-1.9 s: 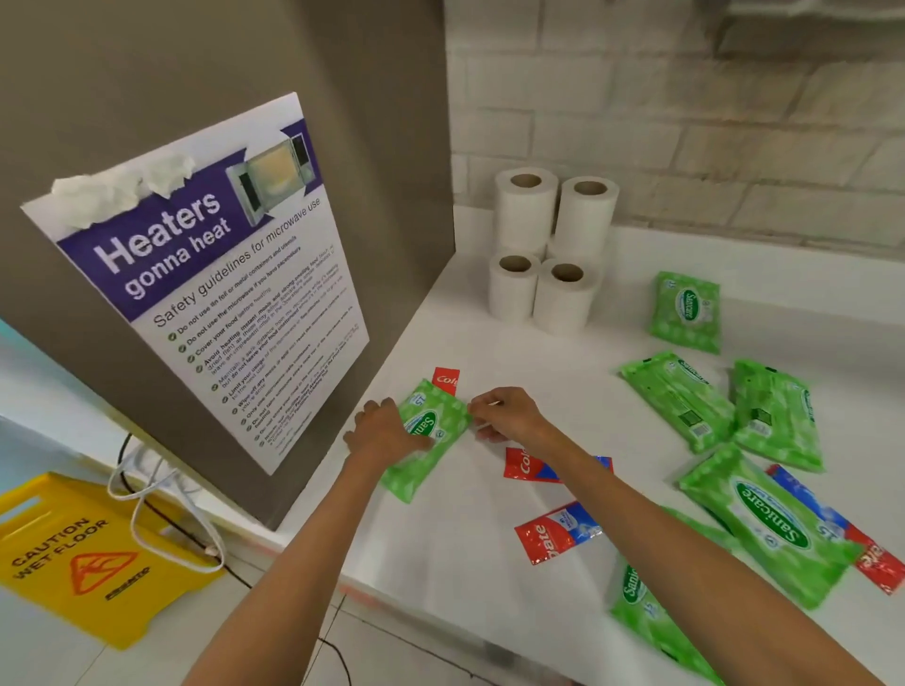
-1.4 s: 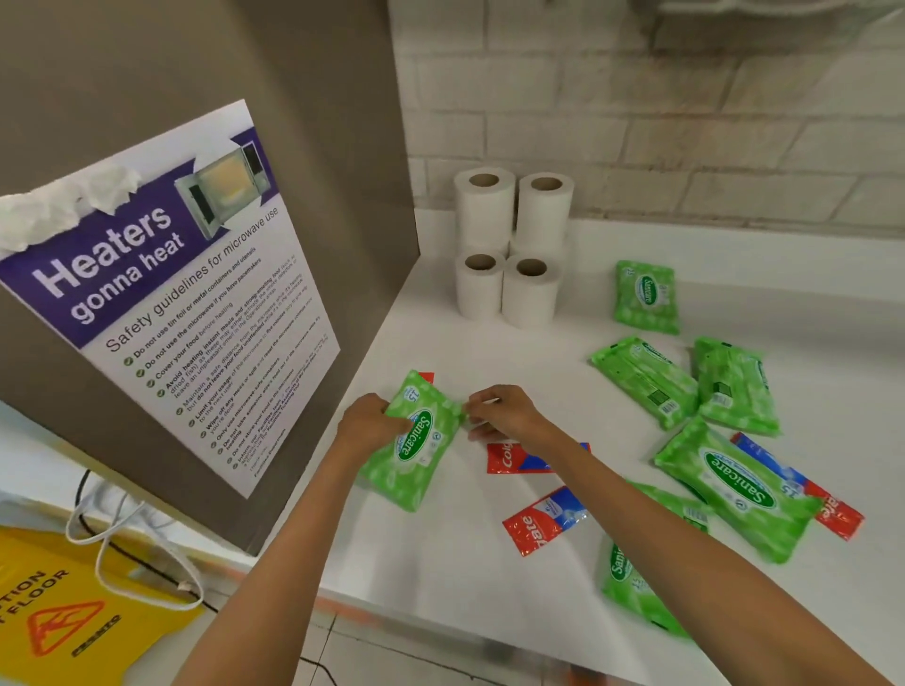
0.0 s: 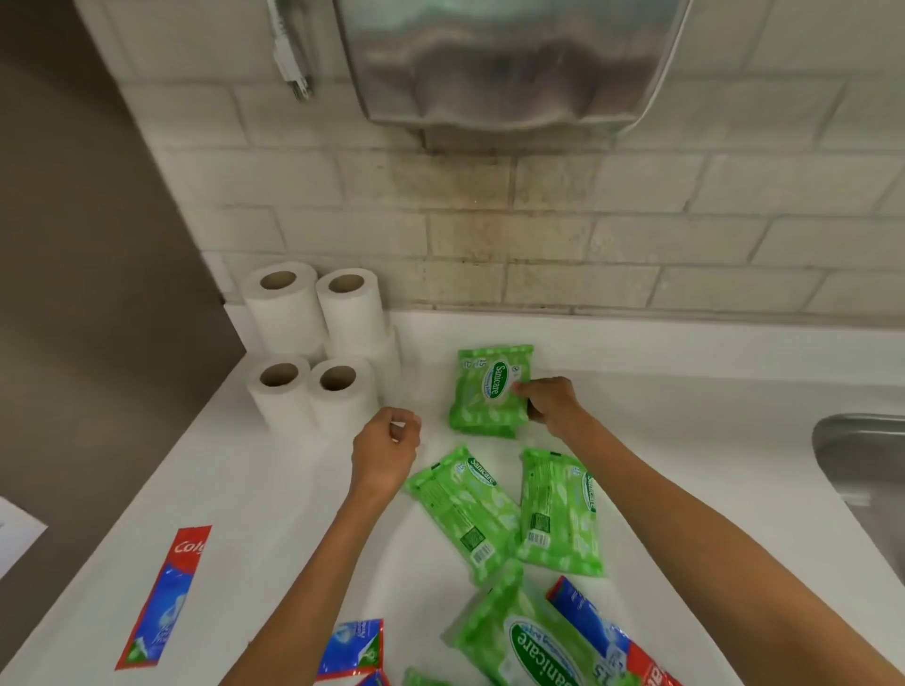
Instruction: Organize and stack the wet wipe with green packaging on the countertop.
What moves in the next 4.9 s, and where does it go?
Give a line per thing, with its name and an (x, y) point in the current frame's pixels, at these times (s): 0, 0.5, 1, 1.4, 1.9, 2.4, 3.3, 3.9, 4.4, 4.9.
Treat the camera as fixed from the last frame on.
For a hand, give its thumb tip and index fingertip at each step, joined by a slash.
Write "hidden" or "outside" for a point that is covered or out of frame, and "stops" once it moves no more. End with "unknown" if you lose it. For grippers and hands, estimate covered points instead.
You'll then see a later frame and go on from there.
green wet wipe pack: (465, 509) (465, 509) (465, 509) (465, 509) (477, 505) (465, 519) (502, 460) (498, 427) (488, 384) (487, 385)
left hand: (413, 419)/(416, 420) (407, 429)/(409, 429) (408, 433)/(416, 434) (411, 439)/(420, 441) (485, 503)/(432, 456) (490, 527)/(419, 499) (464, 483)/(493, 460) (470, 491)/(472, 444) (431, 463)/(424, 431) (443, 456)/(433, 418)
right hand: (511, 391)/(524, 395) (502, 392)/(512, 401) (478, 428)/(504, 377) (478, 424)/(505, 374) (518, 419)/(537, 401) (531, 425)/(538, 415) (507, 426)/(493, 434) (509, 419)/(506, 419) (497, 375)/(505, 384) (487, 424)/(519, 370)

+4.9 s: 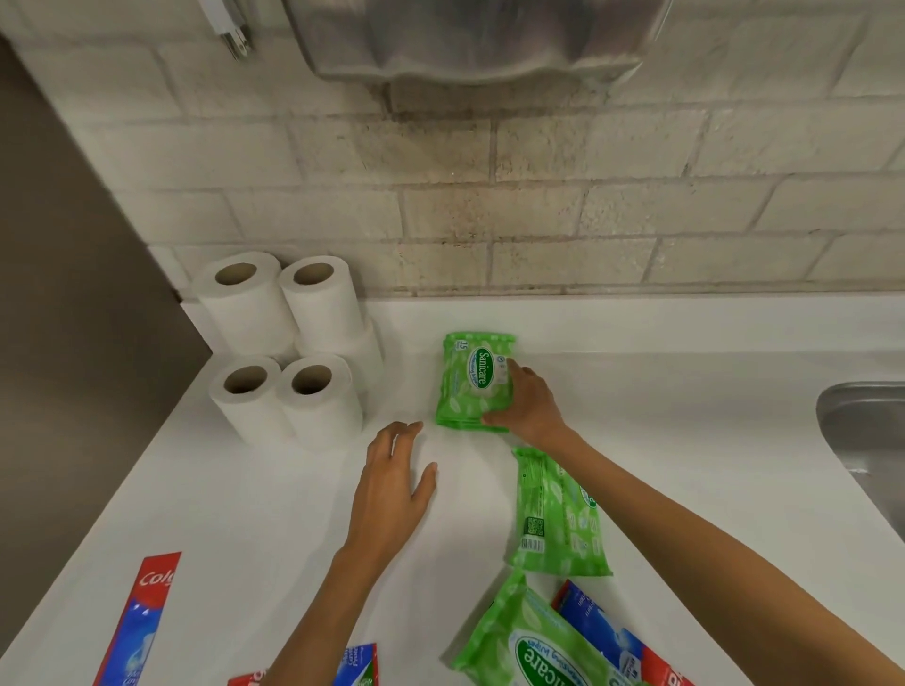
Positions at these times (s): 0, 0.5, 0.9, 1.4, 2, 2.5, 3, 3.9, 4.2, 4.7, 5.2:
green wet wipe pack: (560, 512) (560, 512) (560, 512) (560, 512) (558, 509) (561, 507) (571, 506) (582, 480) (571, 445) (562, 428) (546, 388)
left hand: (432, 460)/(420, 418) (426, 459)/(412, 419) (435, 399)/(439, 396) (448, 386)/(445, 387) (572, 476)/(505, 460) (583, 502)/(530, 483) (577, 491)/(545, 465) (516, 529)/(564, 497) (465, 517)/(475, 475) (457, 511)/(465, 470) (457, 509)/(461, 467)
right hand: (478, 419)/(510, 358) (473, 412)/(502, 354) (470, 425)/(507, 356) (481, 420)/(509, 361) (576, 435)/(587, 432) (603, 432)/(597, 446) (618, 424)/(604, 438) (594, 461)/(581, 457) (590, 437)/(590, 442) (555, 471)/(572, 408) (539, 427)/(558, 374)

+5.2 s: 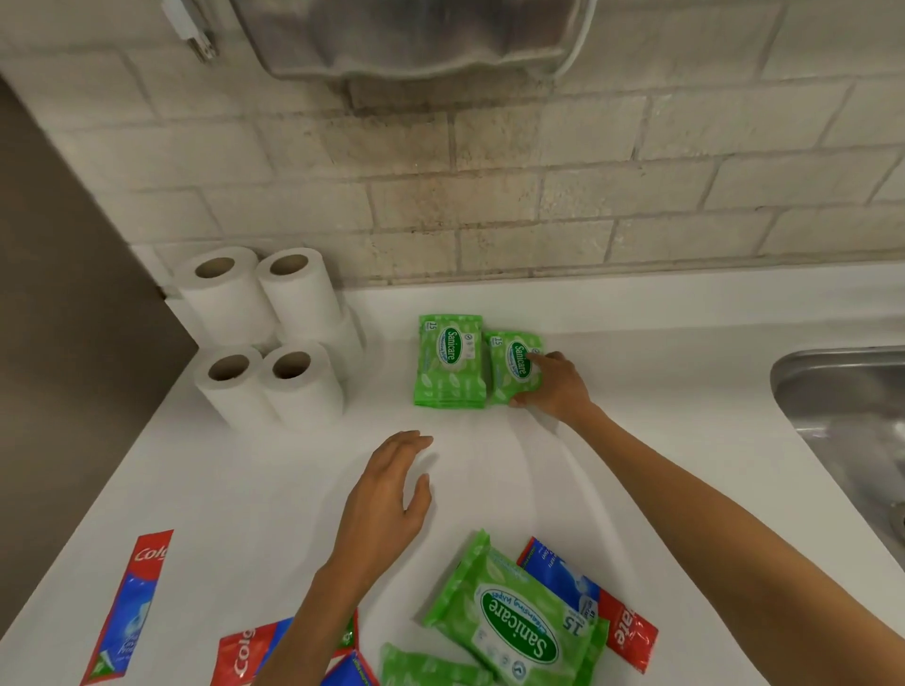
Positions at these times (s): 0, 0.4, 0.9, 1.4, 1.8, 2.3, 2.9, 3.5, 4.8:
green wet wipe pack: (518, 622) (518, 622) (514, 614) (515, 601) (492, 433) (523, 409) (522, 352) stops
green wet wipe pack: (431, 670) (431, 670) (431, 670) (431, 670) (431, 670) (431, 670) (431, 670) (431, 670) outside
left hand: (426, 475)/(432, 439) (423, 475)/(426, 436) (477, 546)/(465, 533) (476, 525)/(475, 544) (430, 430)/(439, 436) (489, 450)/(497, 461) (443, 455)/(447, 443) (449, 460)/(454, 448) outside/(411, 622)
right hand: (510, 403)/(527, 353) (508, 393)/(528, 346) (530, 417)/(547, 381) (561, 439)/(557, 434) (574, 411)/(558, 424) (538, 416)/(533, 412) (538, 349)/(545, 354) (512, 391)/(538, 340) (501, 480)/(512, 454)

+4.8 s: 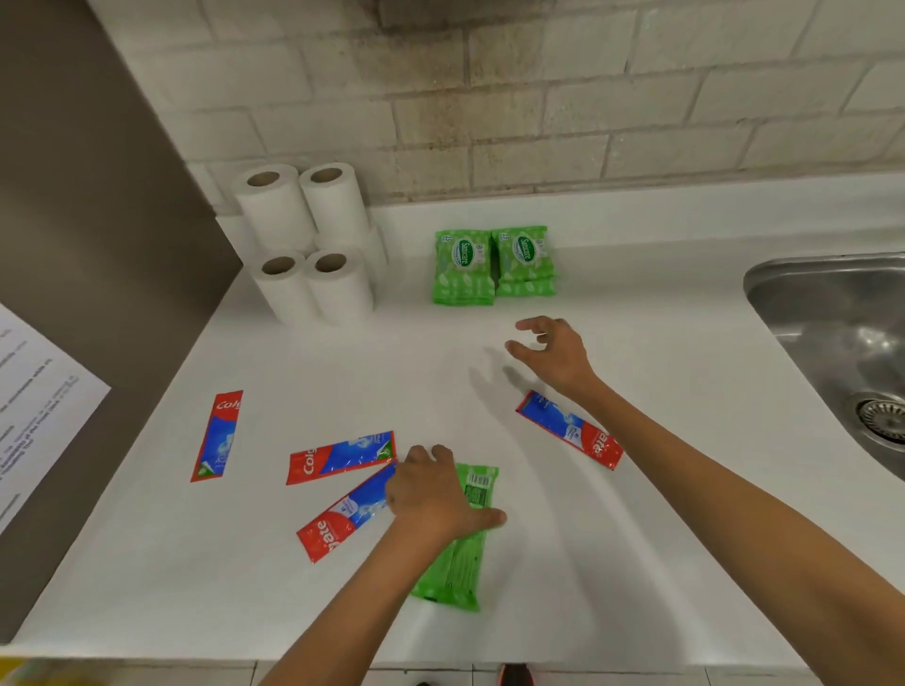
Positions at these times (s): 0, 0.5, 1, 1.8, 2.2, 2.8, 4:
green wet wipe pack: (457, 536) (465, 519) (464, 345) (498, 341) (497, 376) (517, 344) (525, 256)
left hand: (504, 514)/(435, 447) (497, 508)/(446, 451) (492, 351)/(430, 311) (472, 353)/(476, 352) (491, 326)/(484, 321) (496, 314)/(494, 325) (479, 295)/(479, 296)
right hand: (506, 342)/(516, 327) (500, 357)/(506, 341) (517, 339)/(501, 399) (523, 323)/(512, 315) (509, 352)/(500, 354) (524, 335)/(513, 336) (521, 275)/(549, 240)

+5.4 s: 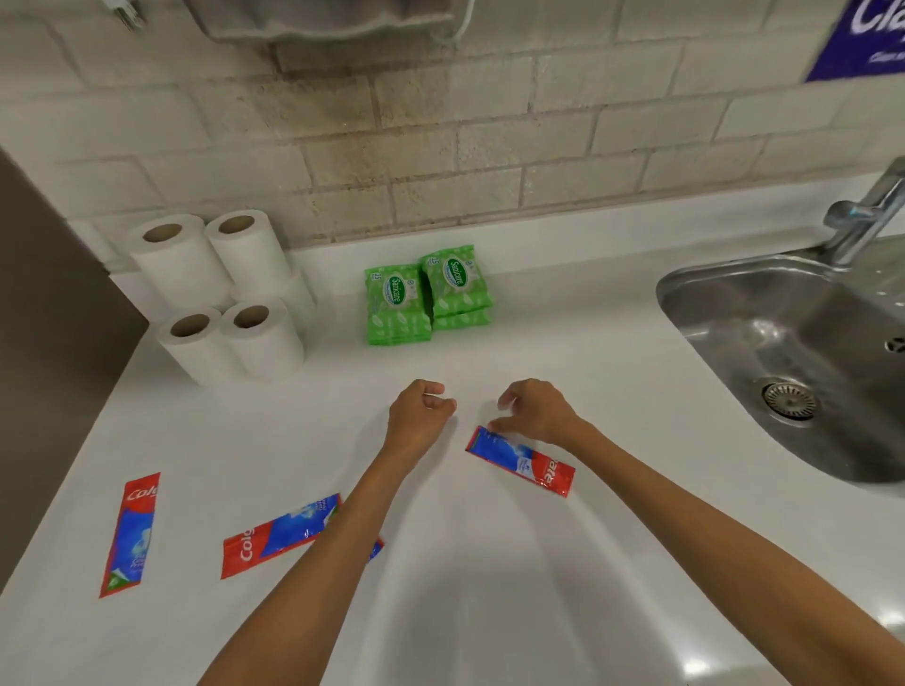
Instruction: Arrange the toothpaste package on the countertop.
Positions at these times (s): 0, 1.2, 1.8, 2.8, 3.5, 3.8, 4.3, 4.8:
red and blue toothpaste sachet: (520, 461) (541, 340) (541, 296) (530, 290) stops
red and blue toothpaste sachet: (373, 549) (373, 549) (373, 549) (373, 549) (373, 549) (320, 591) (332, 553) (403, 434)
left hand: (452, 402)/(442, 392) (527, 372)/(528, 364) (521, 363)/(520, 359) (494, 371)/(496, 365) (362, 496)/(359, 474) (354, 570)/(334, 521) (350, 541)/(355, 513) (393, 415)/(408, 389)
right hand: (487, 424)/(502, 407) (560, 369)/(554, 369) (556, 310)/(553, 311) (542, 305)/(539, 294) (393, 415)/(394, 407) (351, 458)/(351, 449) (368, 480)/(356, 468) (427, 427)/(422, 416)

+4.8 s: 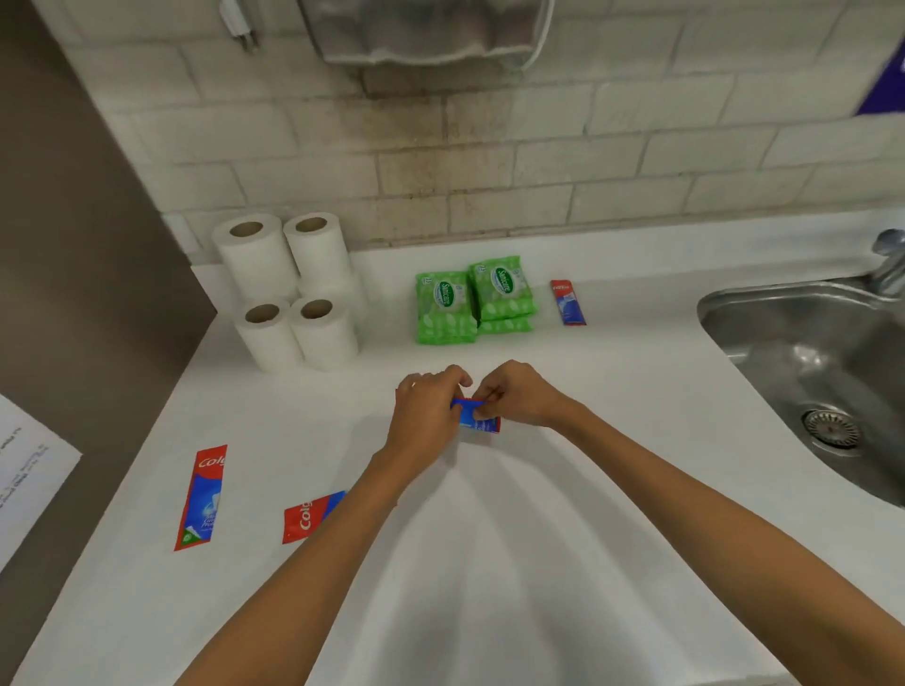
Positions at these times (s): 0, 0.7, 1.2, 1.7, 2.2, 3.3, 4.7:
red and blue toothpaste sachet: (464, 413) (615, 300) (609, 303) (611, 300) (604, 288) (585, 304) (585, 304)
red and blue toothpaste sachet: (324, 513) (324, 513) (324, 513) (324, 513) (324, 513) (349, 499) (410, 432)
left hand: (450, 399)/(464, 377) (538, 344)/(543, 330) (562, 346)/(565, 332) (584, 346)/(581, 333) (569, 348)/(567, 335) (357, 510)/(345, 468) (375, 419)/(382, 393)
right hand: (479, 413)/(473, 404) (618, 316)/(623, 314) (609, 319)/(615, 315) (613, 335)/(605, 327) (603, 329)/(593, 315) (398, 428)/(392, 424) (419, 430)/(422, 425)

